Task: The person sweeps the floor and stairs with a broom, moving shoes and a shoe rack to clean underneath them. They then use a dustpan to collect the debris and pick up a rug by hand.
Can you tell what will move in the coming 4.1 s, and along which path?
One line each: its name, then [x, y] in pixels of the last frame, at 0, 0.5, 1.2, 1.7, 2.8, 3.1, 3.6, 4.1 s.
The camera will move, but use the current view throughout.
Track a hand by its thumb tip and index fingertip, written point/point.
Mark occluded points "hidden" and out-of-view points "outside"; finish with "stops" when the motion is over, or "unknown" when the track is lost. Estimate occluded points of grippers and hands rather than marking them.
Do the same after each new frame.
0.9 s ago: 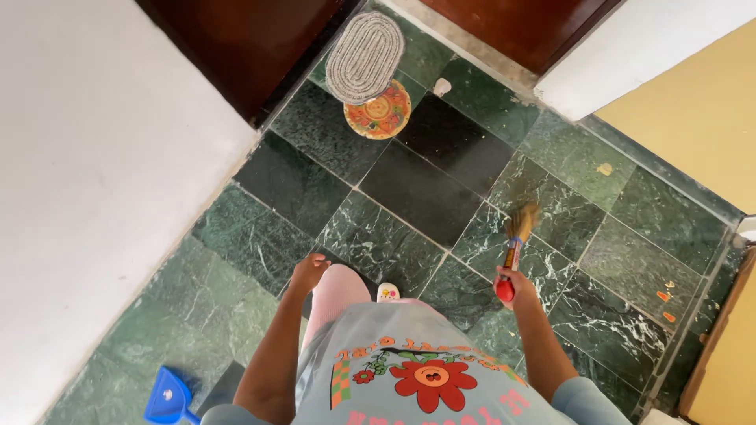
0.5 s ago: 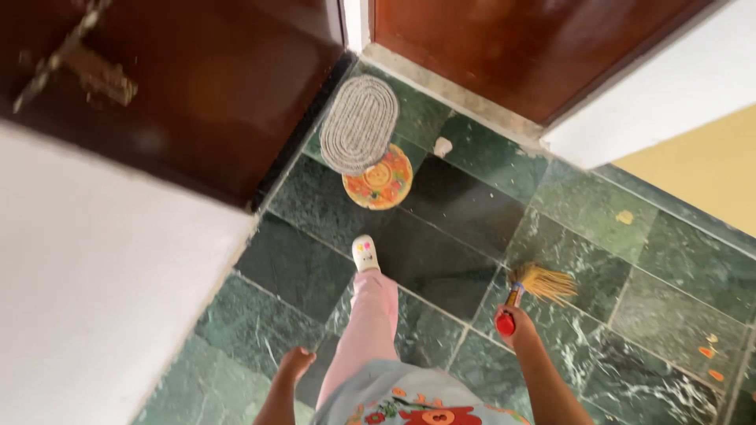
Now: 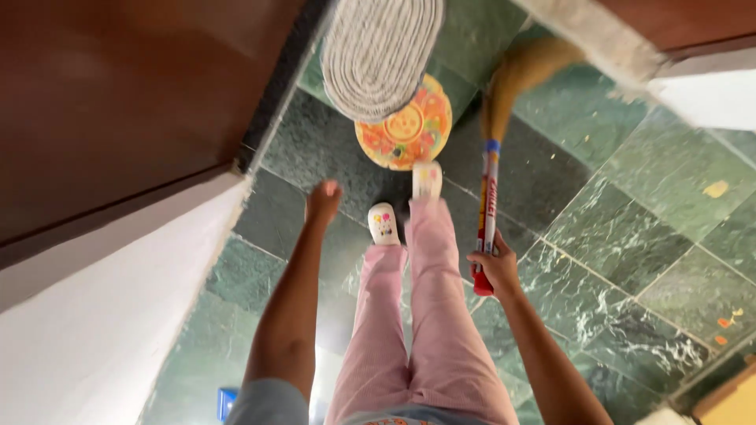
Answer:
straw broom with red-tipped handle: [493, 149] [486, 172] [489, 154] [508, 177] [368, 98] [331, 228] [512, 44] [363, 246]
gray oval braided rug: [380, 50] [360, 108] [353, 74] [243, 313] [276, 357] [274, 312] [246, 364] outside
left hand: [341, 188]/[334, 183] [352, 122]/[351, 129] [334, 117]/[333, 131] [236, 313]/[244, 307] [241, 374]/[239, 369] [245, 347]/[245, 345] [237, 383]/[242, 387] outside
right hand: [474, 257]/[486, 228] [482, 269]/[486, 257] [497, 279]/[502, 272] [565, 274]/[571, 273] [407, 173]/[409, 160] [425, 266]/[403, 243] [566, 147]/[571, 113] [468, 278]/[435, 243]

